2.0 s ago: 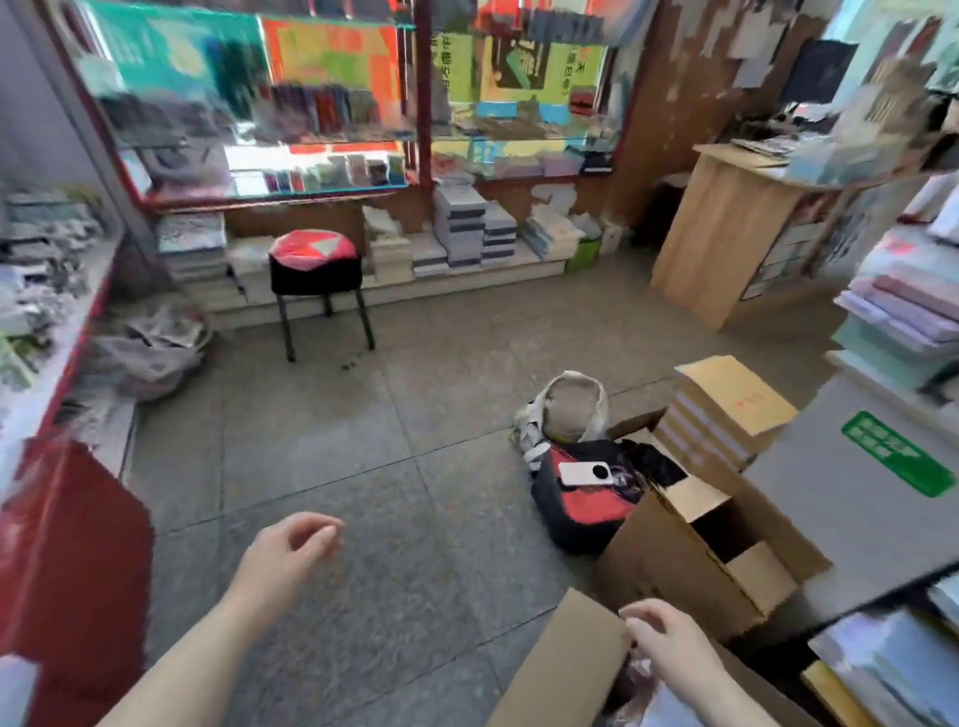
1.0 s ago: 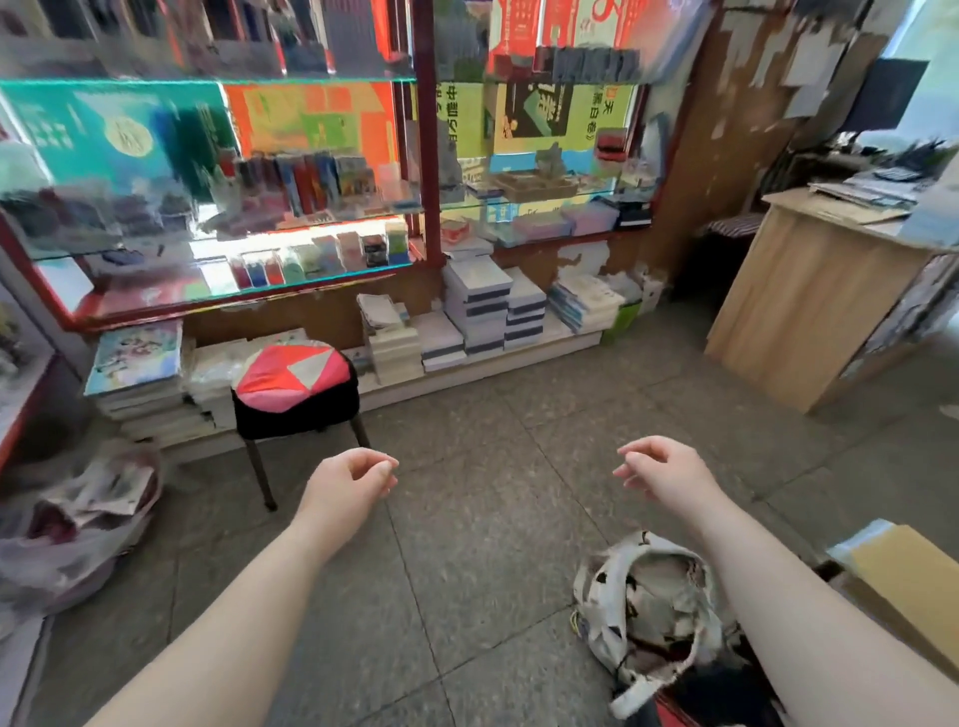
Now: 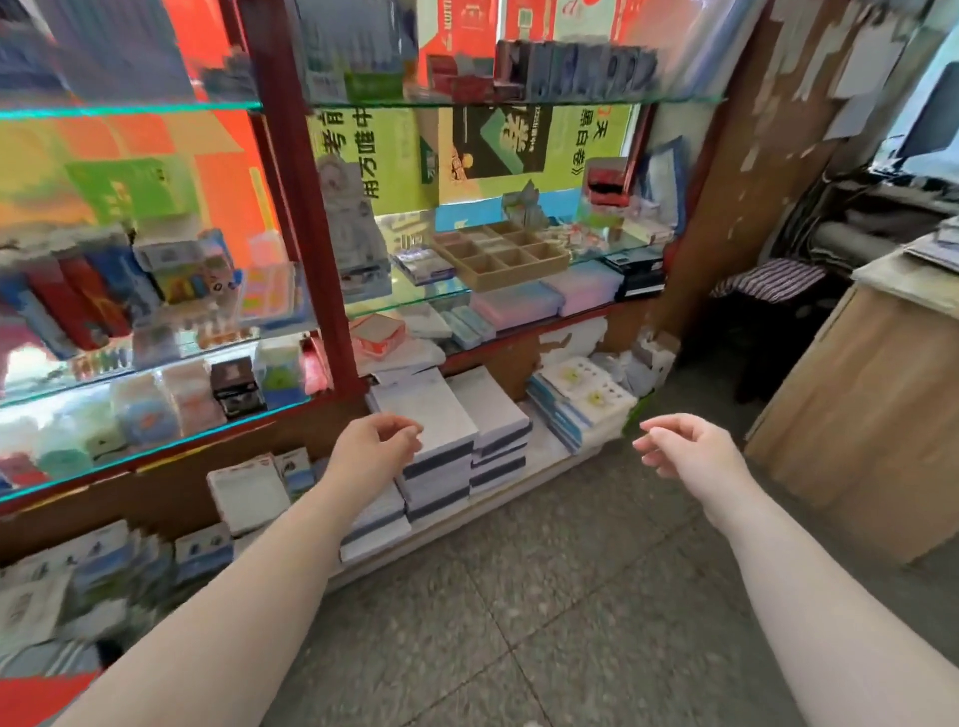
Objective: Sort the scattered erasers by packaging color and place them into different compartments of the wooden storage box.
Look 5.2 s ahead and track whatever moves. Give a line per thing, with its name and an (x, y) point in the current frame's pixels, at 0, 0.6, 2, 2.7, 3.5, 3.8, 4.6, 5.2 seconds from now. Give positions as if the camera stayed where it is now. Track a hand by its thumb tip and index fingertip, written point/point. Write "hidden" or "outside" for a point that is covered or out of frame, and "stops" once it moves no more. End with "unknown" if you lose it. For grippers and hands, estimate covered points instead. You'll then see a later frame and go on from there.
red and white eraser: hidden hidden (554, 233) (555, 239) (524, 234) (521, 239) (512, 235) (520, 242)
red and white eraser: hidden hidden (574, 240) (574, 244) (574, 233) (539, 221) (525, 237) (525, 237)
left hand: (413, 421)/(423, 427) (506, 263)/(512, 263) (556, 248)/(554, 247) (551, 241)/(546, 231) (523, 238)/(516, 235) (519, 245)/(516, 239) (514, 243)/(506, 237) (523, 248)/(514, 245)
right hand: (649, 425)/(636, 423) (600, 253)/(595, 249) (572, 243)/(574, 241) (574, 247)/(571, 245) (570, 238)/(565, 236) (533, 227)/(530, 223) (524, 232)/(513, 235) (534, 238)/(528, 236)

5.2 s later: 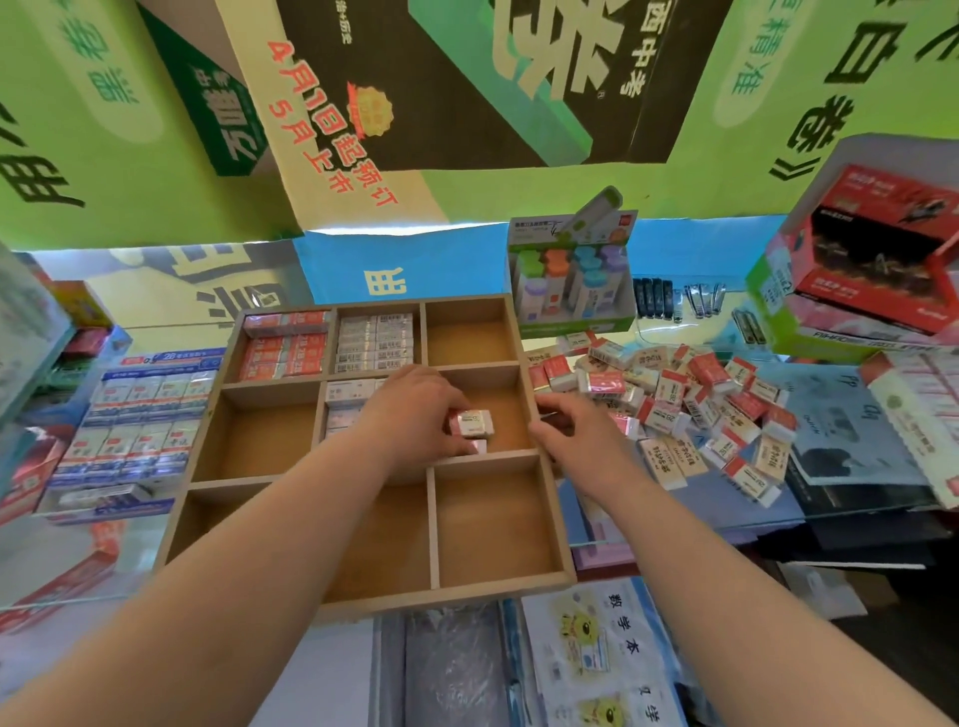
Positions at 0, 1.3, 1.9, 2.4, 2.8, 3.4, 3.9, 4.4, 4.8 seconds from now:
red and white eraser: (551, 372) (552, 372) (588, 379) (458, 406) (470, 404) (472, 399) (474, 404) (466, 408) (466, 404)
red and white eraser: (623, 427) (602, 428) (616, 446) (495, 414) (505, 439) (499, 438) stops
left hand: (485, 436)/(479, 398) (562, 404)/(570, 372) (597, 380)/(605, 334) (473, 408)/(462, 374) (458, 391)/(476, 359) (478, 390)/(492, 371) (482, 394)/(481, 381) (461, 395)/(474, 388) (464, 393)/(482, 376)
right hand: (528, 417)/(521, 391) (598, 428)/(600, 414) (602, 446)/(604, 430) (487, 406)/(477, 391) (518, 400)/(492, 387) (501, 411)/(482, 415) (495, 431)/(480, 434) (486, 431)/(476, 432) (489, 413)/(477, 411)

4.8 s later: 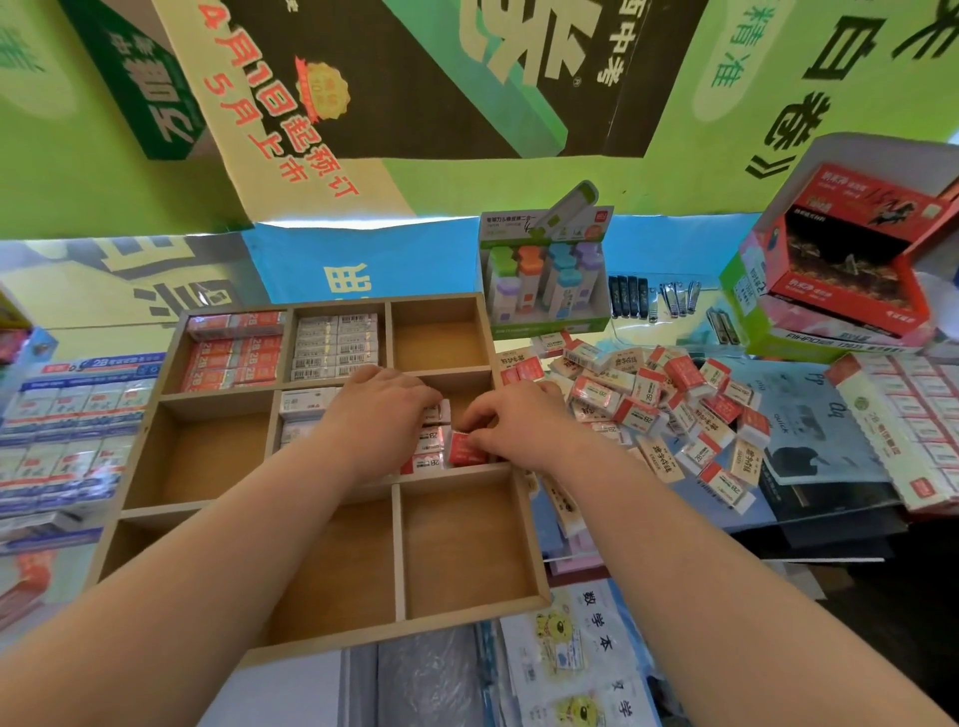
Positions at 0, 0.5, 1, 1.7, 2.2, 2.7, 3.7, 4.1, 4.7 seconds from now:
red and white eraser: hidden hidden hidden hidden hidden hidden (536, 386) (509, 386) (408, 436)
red and white eraser: hidden hidden hidden hidden hidden hidden (639, 410) (649, 413) (475, 422)
left hand: (434, 402)/(453, 382) (423, 421)/(459, 384) (471, 428)/(475, 425) (452, 403)/(487, 399) (432, 427)/(475, 413) (429, 410)/(461, 389) (553, 395)/(546, 348) (539, 380)/(533, 326) (427, 434)/(416, 387)
right hand: (460, 424)/(447, 420) (459, 401)/(444, 407) (466, 429)/(455, 434) (503, 402)/(474, 404) (503, 404)/(472, 408) (596, 383)/(574, 364) (639, 410)/(624, 388) (633, 407)/(632, 383) (473, 404)/(453, 384)

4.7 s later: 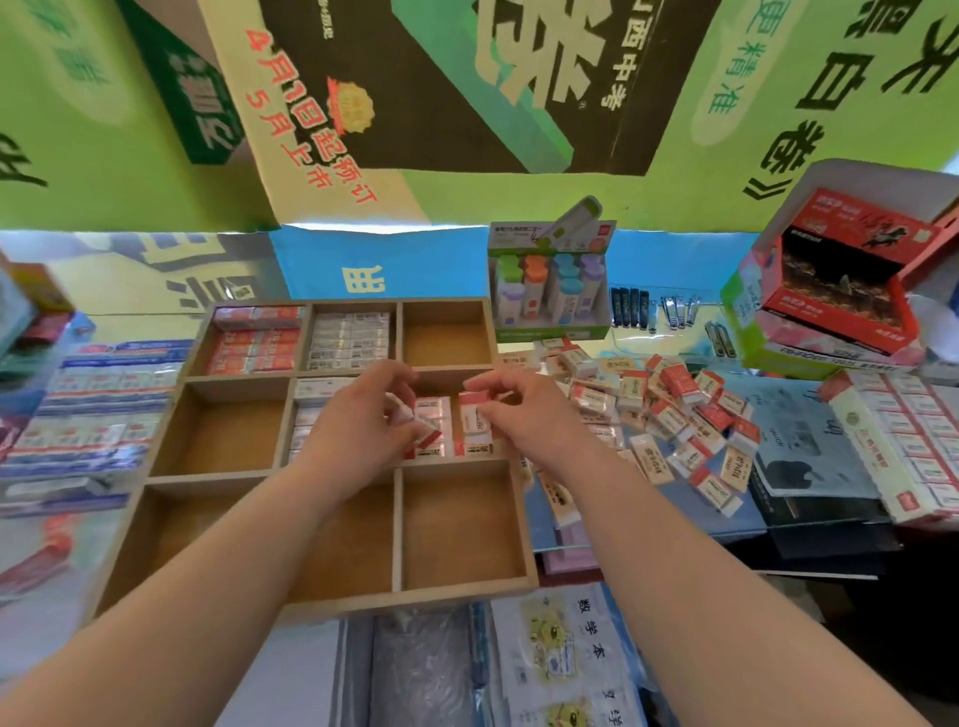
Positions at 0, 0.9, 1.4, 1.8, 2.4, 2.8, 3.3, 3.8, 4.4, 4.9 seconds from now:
red and white eraser: (412, 424) (430, 416) (458, 389) (477, 420) (484, 427) (476, 425) (483, 429) (483, 430) (477, 397) (475, 405)
red and white eraser: (475, 414) (472, 436) stops
left hand: (429, 423)/(421, 379) (425, 402)/(444, 352) (449, 380)/(453, 343) (479, 414)/(502, 370) (487, 416)/(494, 366) (465, 410)/(468, 382) (479, 417)/(482, 412) (495, 445)/(489, 424) (474, 383)/(479, 374) (466, 398)/(486, 371)
right hand: (474, 397)/(456, 378) (487, 414)/(460, 415) (518, 395)/(489, 379) (534, 410)/(502, 398) (537, 417)/(509, 408) (540, 423)/(512, 411) (513, 414)/(497, 400) (489, 413)/(486, 380) stops

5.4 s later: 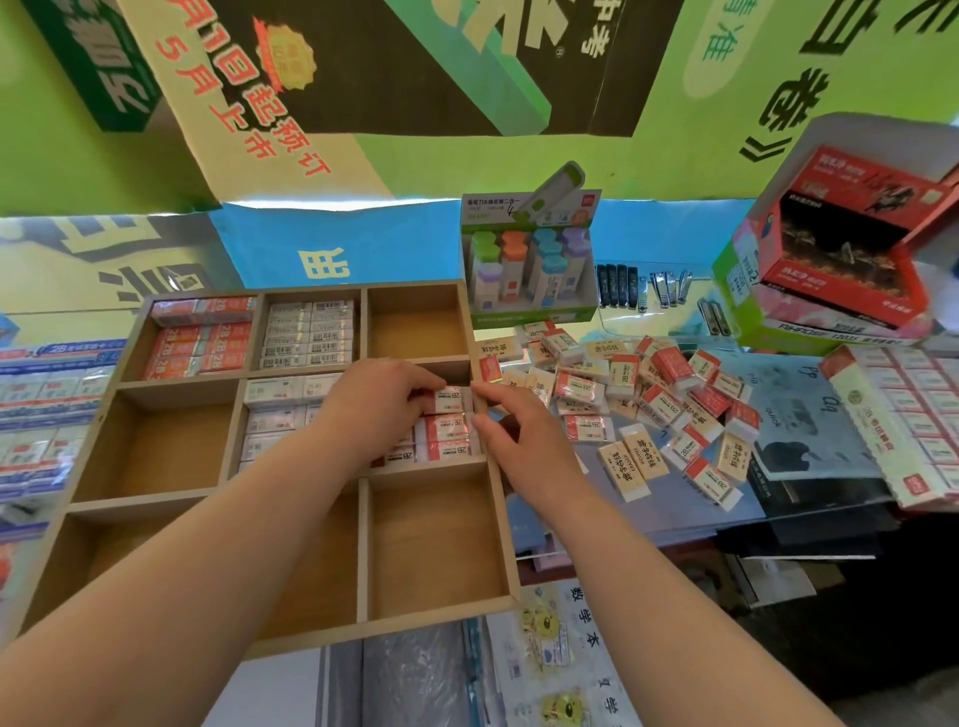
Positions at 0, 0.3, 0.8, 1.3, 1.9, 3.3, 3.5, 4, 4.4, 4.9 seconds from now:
left hand: (436, 386)/(448, 365) (423, 383)/(437, 366) (453, 396)/(462, 371) (445, 392)/(451, 358) (448, 391)/(460, 372) (431, 414)/(456, 369) (426, 425)/(453, 385) (458, 419)/(466, 395) (600, 403)/(609, 368) (592, 407)/(598, 369)
right hand: (472, 407)/(465, 372) (472, 410)/(466, 374) (471, 410)/(465, 374) (470, 411)/(464, 374) (472, 409)/(464, 374) (471, 405)/(463, 375) (471, 407)/(464, 373) (509, 387)/(502, 356) (670, 398)/(692, 356) (675, 377)/(668, 341)

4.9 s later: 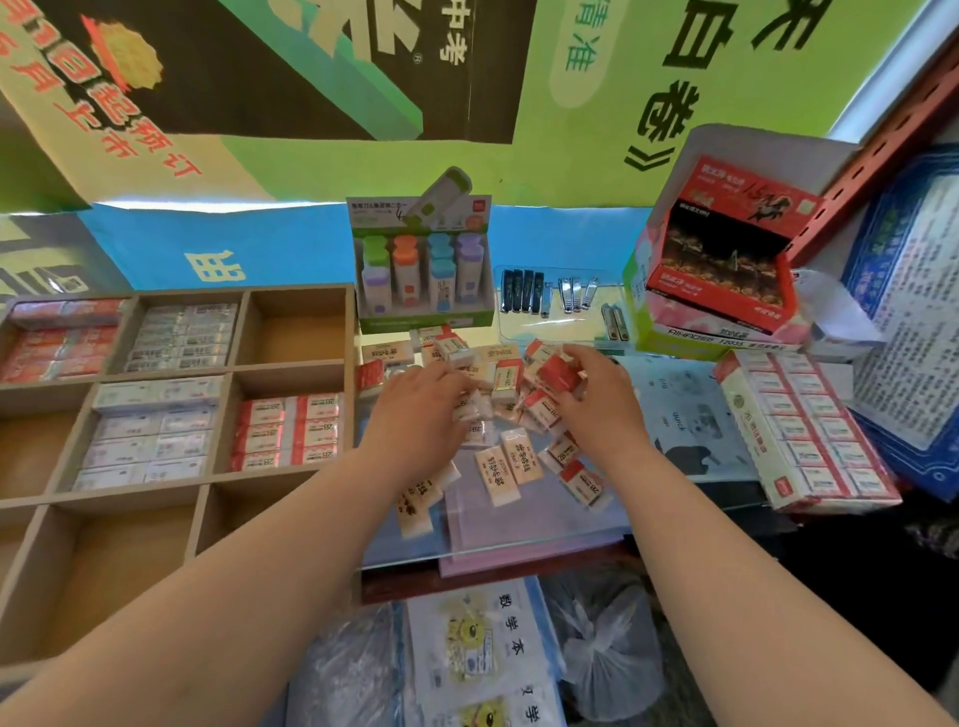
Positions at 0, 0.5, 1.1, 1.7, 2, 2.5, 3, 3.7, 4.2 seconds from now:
red and white eraser: (474, 406) (472, 413) (465, 423) (229, 432) (212, 444) (223, 455) (223, 455) (195, 445) (150, 454)
red and white eraser: (557, 373) (542, 409) (579, 416) (318, 393) (303, 418) (310, 411) (302, 394) stops
red and white eraser: (478, 435) (478, 435) (478, 435) (478, 435) (478, 435) (475, 436) (472, 437) (366, 399) (315, 428)
left hand: (469, 410)/(480, 372) (468, 424)/(480, 399) (475, 423)/(482, 397) (277, 440)/(274, 394) (263, 441)/(266, 382) (315, 421)/(320, 368) (313, 399)/(320, 357) (294, 439)/(291, 407) (270, 436)/(294, 419)
right hand: (557, 380)/(553, 344) (534, 417)/(540, 393) (565, 427)/(559, 397) (304, 408)/(293, 369) (289, 426)/(280, 389) (426, 387)/(413, 362) (463, 440)/(459, 401) (333, 412)/(329, 389) (278, 434)/(263, 396)

